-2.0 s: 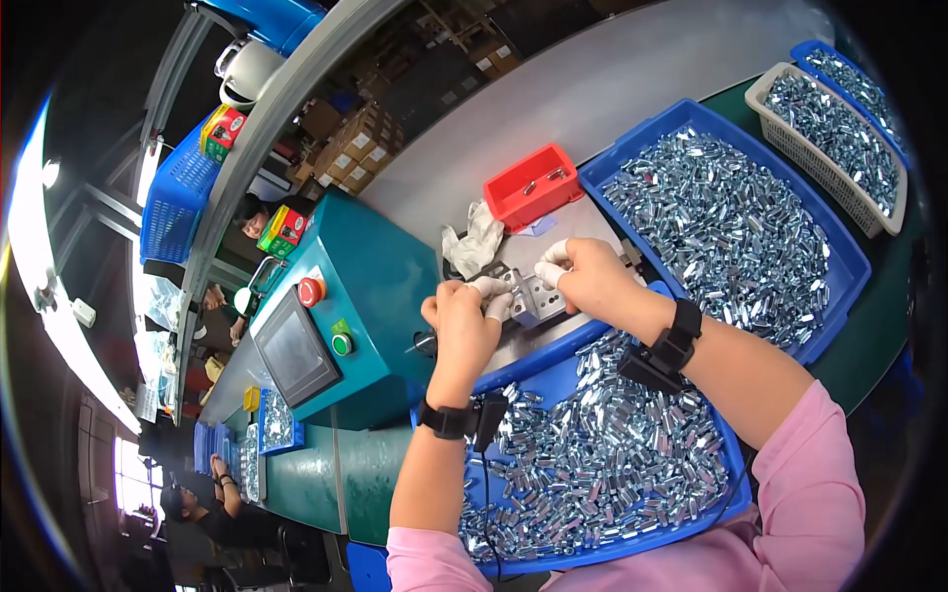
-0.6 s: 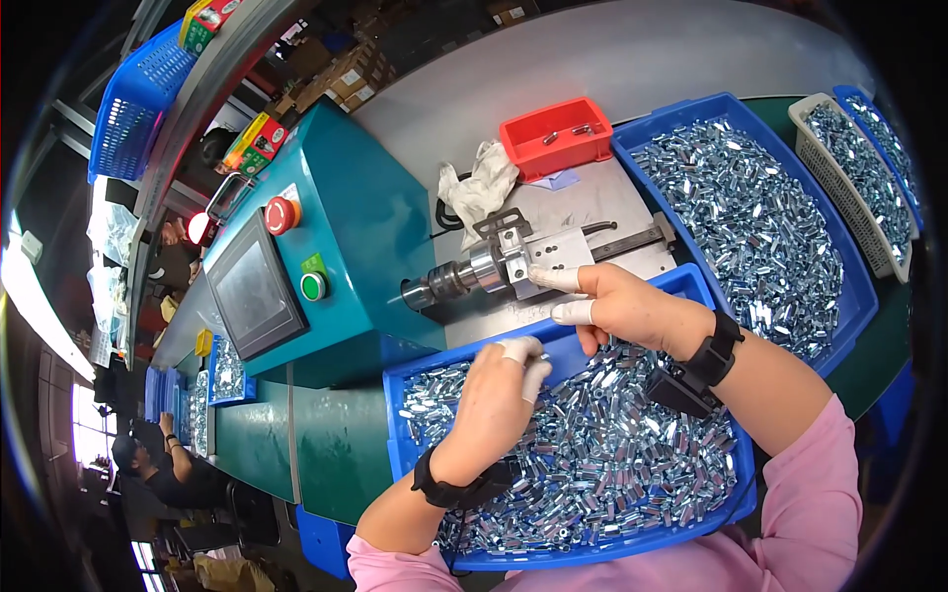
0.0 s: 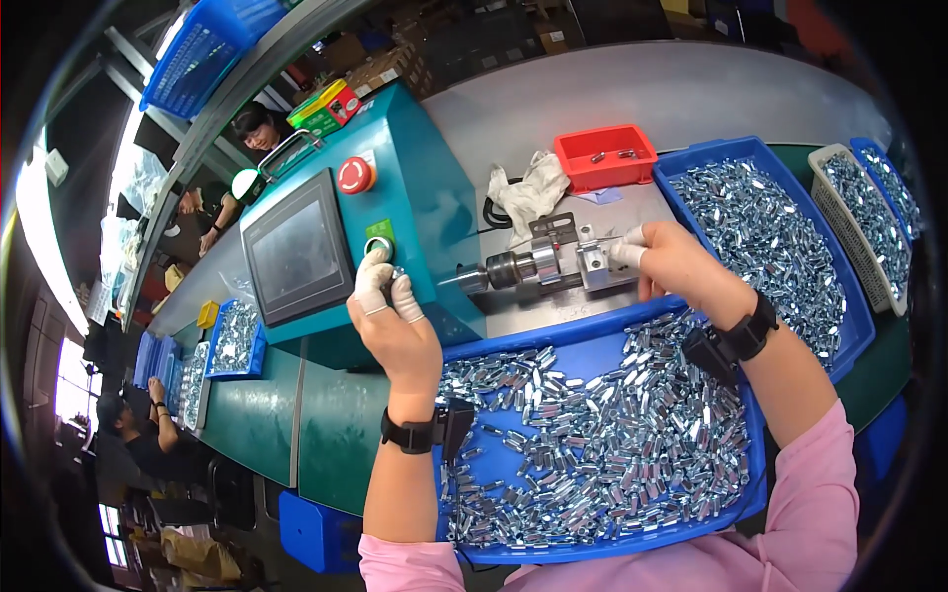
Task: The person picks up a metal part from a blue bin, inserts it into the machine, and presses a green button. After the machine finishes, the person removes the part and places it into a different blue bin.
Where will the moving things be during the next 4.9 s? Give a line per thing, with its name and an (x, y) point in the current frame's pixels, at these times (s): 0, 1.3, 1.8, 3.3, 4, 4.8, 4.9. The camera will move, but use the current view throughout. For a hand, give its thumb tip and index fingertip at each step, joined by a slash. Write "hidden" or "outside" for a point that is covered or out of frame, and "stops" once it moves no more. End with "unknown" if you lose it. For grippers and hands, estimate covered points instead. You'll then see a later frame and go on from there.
sliding metal fixture block: (604, 263) (594, 259) (601, 266) (586, 268) (611, 263) (606, 269) (603, 266)
small silver metal part: (397, 272) (405, 274) (399, 278) (513, 310) (525, 306) (586, 247) (576, 247)
left hand: (401, 278)/(386, 263) (407, 280)/(396, 266) (407, 287)/(395, 273) (512, 318)/(508, 295) (516, 313)/(515, 295) (575, 254)/(574, 241) (570, 258)/(570, 245)
right hand: (605, 255)/(608, 267) (577, 252)/(608, 253) (604, 259)/(610, 279) (591, 269)/(593, 272) (726, 226)/(730, 215) (610, 231)/(606, 212) (614, 237)/(611, 220)

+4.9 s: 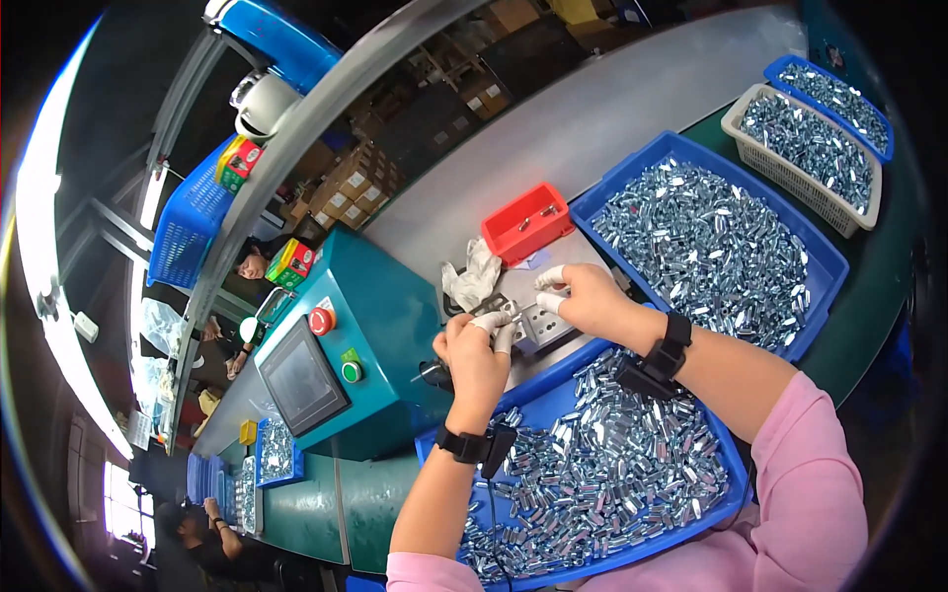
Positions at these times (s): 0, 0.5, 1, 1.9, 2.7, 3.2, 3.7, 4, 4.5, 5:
small silver metal part: hidden hidden hidden (553, 417) (542, 404) (515, 342) (513, 320) hidden hidden hidden
left hand: (509, 329)/(505, 318) (504, 334)/(498, 323) (558, 431)/(556, 417) (556, 428)/(552, 413) (541, 411)/(542, 395) (512, 351)/(507, 336) (505, 329)/(502, 319) (555, 396)/(552, 381) (554, 428)/(549, 418) (509, 405)/(506, 390)
right hand: (539, 300)/(537, 283) (536, 321)/(534, 314) (540, 368)/(525, 353) (539, 368)/(520, 347) (541, 283)/(566, 273) (559, 258)/(569, 258) (536, 309)/(534, 318) (534, 334)/(531, 332) (539, 367)/(520, 349) (537, 374)/(520, 347)

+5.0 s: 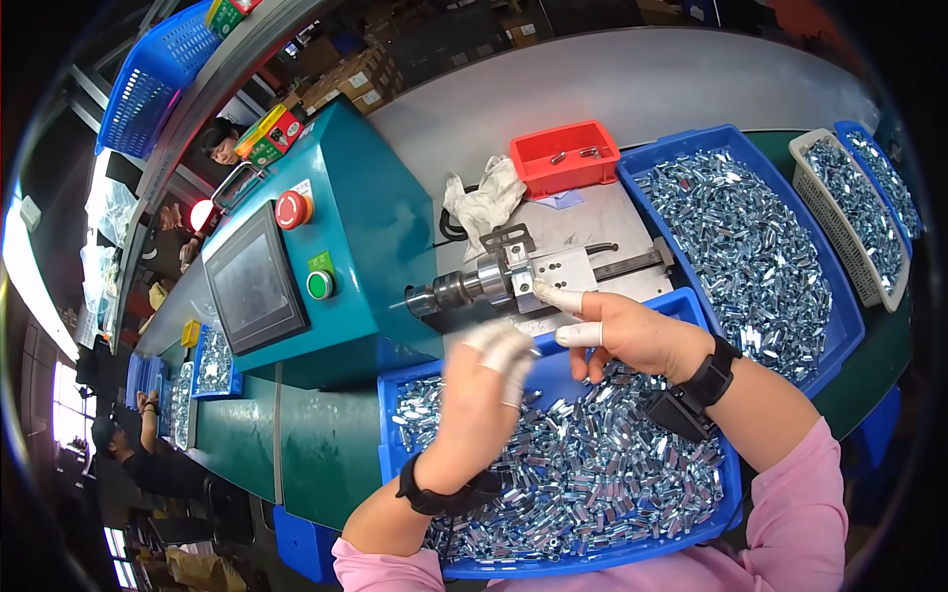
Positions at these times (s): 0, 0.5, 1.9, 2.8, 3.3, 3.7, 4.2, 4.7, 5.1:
sliding metal fixture block: (555, 277) (570, 272) (573, 272) (564, 272) (552, 276) (556, 276) (553, 274) (534, 269) (534, 268)
small silver metal part: (533, 352) (343, 293) hidden (352, 290) (405, 327) (459, 328) (466, 324) (482, 327) (483, 320)
left hand: (515, 364)/(516, 345) (344, 301)/(331, 282) unknown
right hand: (558, 334)/(535, 295) (566, 265)/(569, 268) (536, 238)/(571, 230) (550, 236)/(590, 261) (562, 307)/(551, 308) (558, 333)/(534, 296) (549, 341)/(528, 295) (546, 284)/(568, 277) (534, 262)/(564, 254)

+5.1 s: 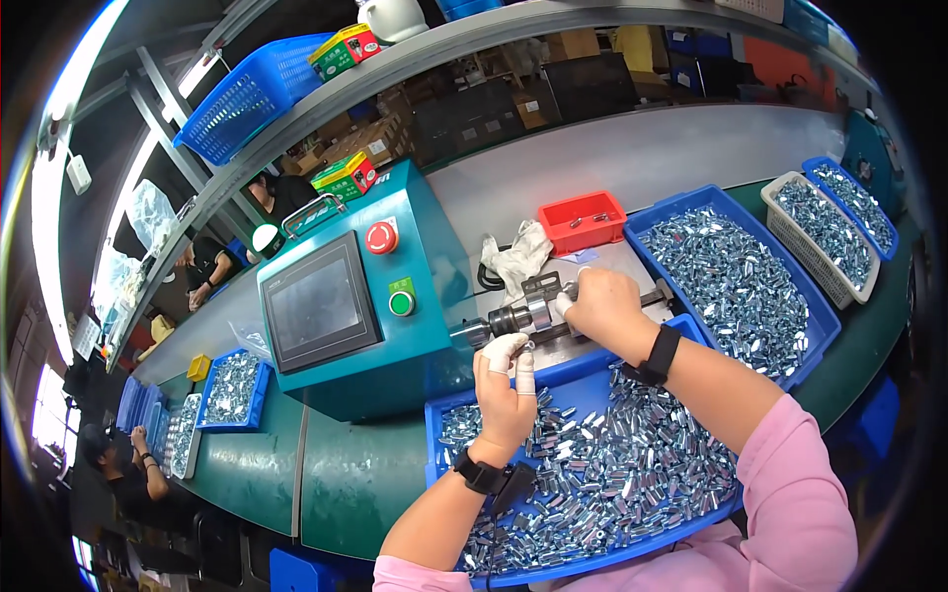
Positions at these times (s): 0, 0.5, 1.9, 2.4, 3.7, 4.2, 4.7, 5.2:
sliding metal fixture block: (563, 308) (592, 310) (593, 306) (586, 308) (583, 317) (598, 308) (592, 313) (586, 309)
small silver metal part: hidden hidden hidden hidden (579, 395) (573, 385) (567, 300) hidden
left hand: (528, 357)/(524, 338) (530, 358)/(528, 341) (568, 340)/(566, 323) (568, 423)/(564, 415) (578, 403)/(577, 388) (569, 393)/(571, 378) (565, 310)/(562, 299) (567, 312)/(561, 299)
right hand: (563, 303)/(586, 297) (606, 319)/(632, 306) (591, 311)/(583, 314) (588, 355)/(565, 335) (568, 316)/(589, 321) (659, 255)/(677, 256) (597, 280)/(596, 277) (590, 298)/(588, 294)

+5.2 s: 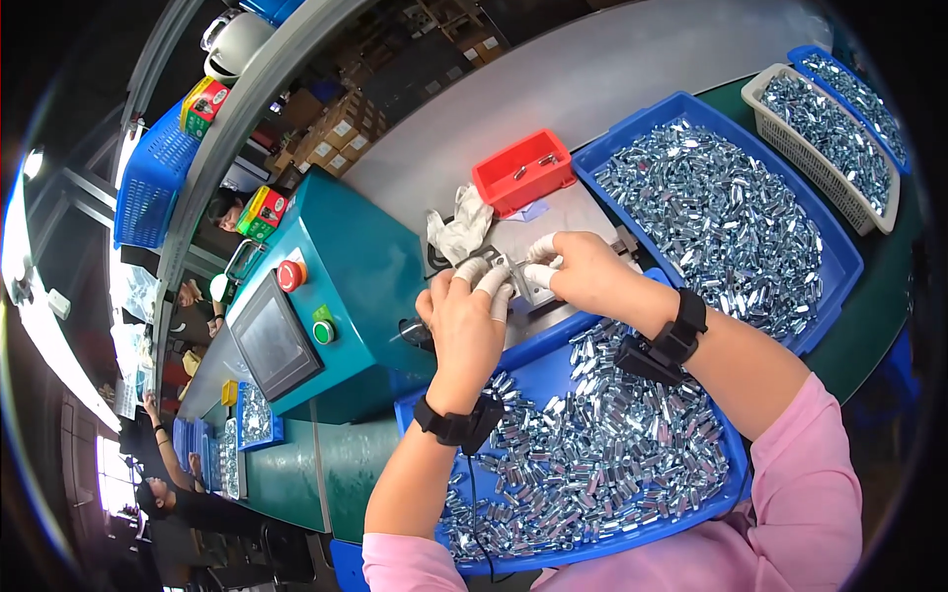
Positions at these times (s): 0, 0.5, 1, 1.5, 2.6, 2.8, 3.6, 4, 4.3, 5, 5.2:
small silver metal part: hidden hidden (553, 385) (543, 382) (519, 338) (507, 278) (511, 276) hidden hidden hidden hidden
small silver metal part: hidden hidden hidden hidden hidden hidden hidden hidden (566, 395) (554, 388) (543, 379)
left hand: (509, 291)/(500, 278) (555, 411)/(551, 399) (552, 396)/(549, 381) (545, 392)/(543, 379) (517, 347)/(513, 326) (505, 293)/(500, 277) (501, 291)/(500, 273) (566, 410)/(570, 392) (567, 403)/(567, 387) (555, 396)/(550, 383) (545, 389)/(540, 376)
right hand: (530, 272)/(534, 263) (527, 328)/(518, 313) (532, 331)/(517, 318) (530, 305)/(527, 302) (532, 237)/(541, 215) (537, 246)/(542, 228) (530, 276)/(533, 269) (523, 318)/(522, 316) (527, 321)/(515, 317) (525, 320)/(517, 307) (522, 290)/(533, 286)

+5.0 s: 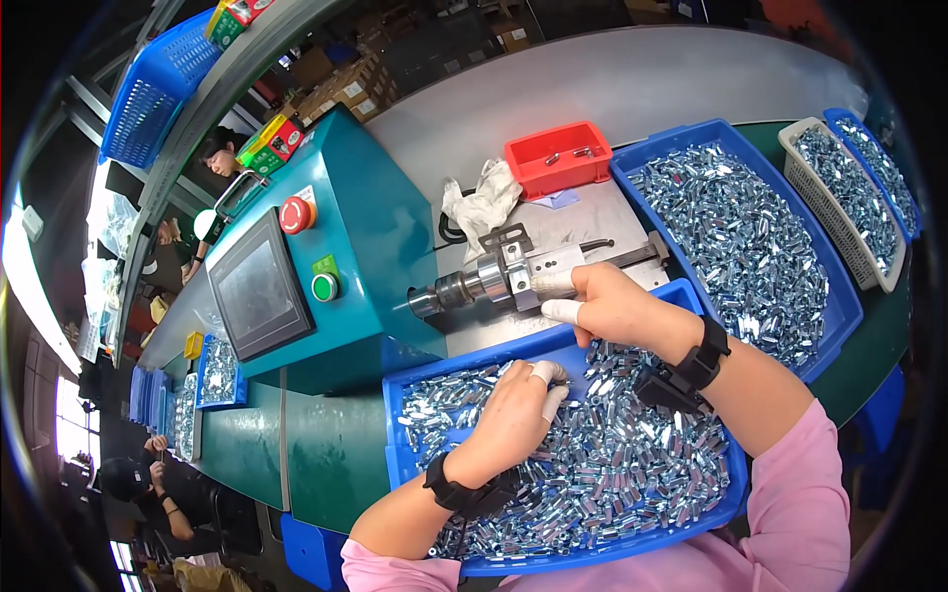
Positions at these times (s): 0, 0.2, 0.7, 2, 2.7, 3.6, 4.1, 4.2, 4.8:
sliding metal fixture block: (548, 275) (549, 279) (574, 267) (550, 266) (549, 273) (546, 283) (569, 272) (569, 272) (558, 271)
small silver metal part: (563, 383) (552, 373) (556, 366) hidden hidden hidden hidden hidden hidden
small silver metal part: hidden hidden hidden hidden (562, 384) (535, 365) (545, 358) (540, 332) (532, 265)
left hand: (563, 392)/(559, 378) (554, 384)/(550, 369) (555, 376)/(551, 362) (544, 363)/(533, 349) (555, 391)/(559, 379) (540, 377)/(538, 350) (543, 365)/(545, 348) (539, 341)/(541, 324) (527, 275)/(521, 259)
right hand: (548, 307)/(536, 293) (548, 275)/(556, 273) (595, 216)/(625, 214) (549, 291)/(550, 289) (551, 320)/(531, 297) (525, 264)/(553, 259) (635, 192)/(661, 201) (590, 202)/(609, 219) (561, 251)/(562, 266)

